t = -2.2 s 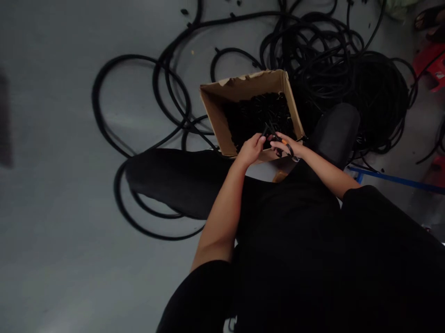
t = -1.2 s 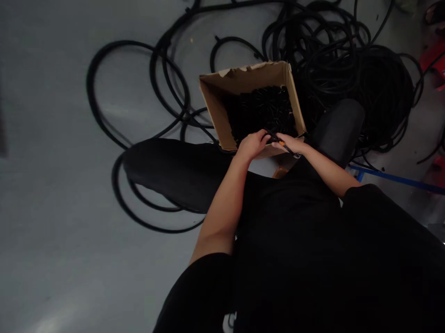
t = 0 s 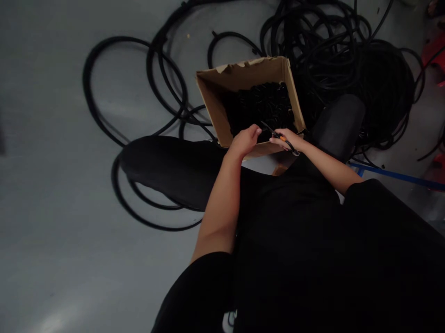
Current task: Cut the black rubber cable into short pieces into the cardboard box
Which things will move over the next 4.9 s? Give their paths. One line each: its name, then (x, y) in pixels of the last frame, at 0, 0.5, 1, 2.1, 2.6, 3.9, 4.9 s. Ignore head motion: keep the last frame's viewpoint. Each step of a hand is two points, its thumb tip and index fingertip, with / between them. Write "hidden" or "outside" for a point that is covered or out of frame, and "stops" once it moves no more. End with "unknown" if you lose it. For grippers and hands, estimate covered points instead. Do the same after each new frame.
left hand: (259, 131)/(261, 135) (266, 135)/(268, 137) (261, 134)/(262, 129) (267, 136)/(267, 132) (263, 134)/(263, 129) (266, 135)/(266, 128) (269, 134)/(269, 123)

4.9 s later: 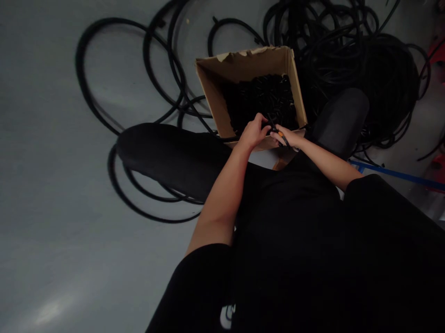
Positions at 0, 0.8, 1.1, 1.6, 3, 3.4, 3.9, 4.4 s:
left hand: (271, 128)/(271, 117) (266, 127)/(269, 127) (262, 124)/(265, 126) (263, 125)/(266, 122) (262, 125)/(265, 123) (265, 126)/(268, 123) stops
right hand: (261, 134)/(274, 134) (268, 135)/(276, 135) (269, 137)/(275, 135) (270, 135)/(276, 132) (269, 133)/(276, 133) (264, 137)/(273, 135) (271, 134)/(275, 134) (268, 136)/(275, 133)

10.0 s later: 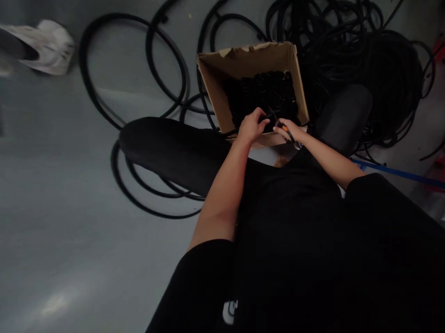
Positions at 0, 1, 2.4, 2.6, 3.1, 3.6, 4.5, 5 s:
left hand: (269, 119)/(269, 113) (268, 122)/(268, 129) (268, 121)/(267, 121) (269, 123)/(266, 120) (268, 122)/(267, 120) (266, 120)/(266, 118) (269, 124)/(269, 120) (266, 117)/(266, 109)
right hand: (265, 127)/(276, 128) (277, 132)/(278, 129) (278, 131)/(278, 128) (277, 131)/(278, 128) (276, 128)/(277, 128) (276, 128)/(279, 127) (273, 134)/(276, 129) (271, 128)/(276, 127)

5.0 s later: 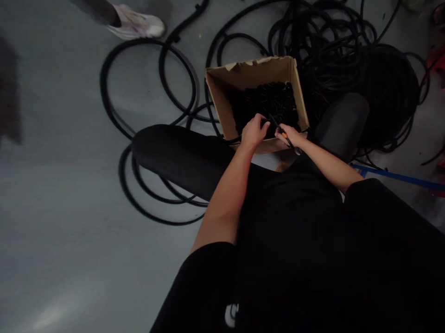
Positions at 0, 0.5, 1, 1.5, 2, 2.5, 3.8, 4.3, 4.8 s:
left hand: (268, 124)/(268, 117) (269, 127)/(269, 120) (269, 127)/(271, 122) (270, 125)/(271, 123) (267, 125)/(271, 124) (269, 126)/(271, 128) (273, 117)/(268, 129) (273, 124)/(267, 121) (273, 130)/(271, 125)

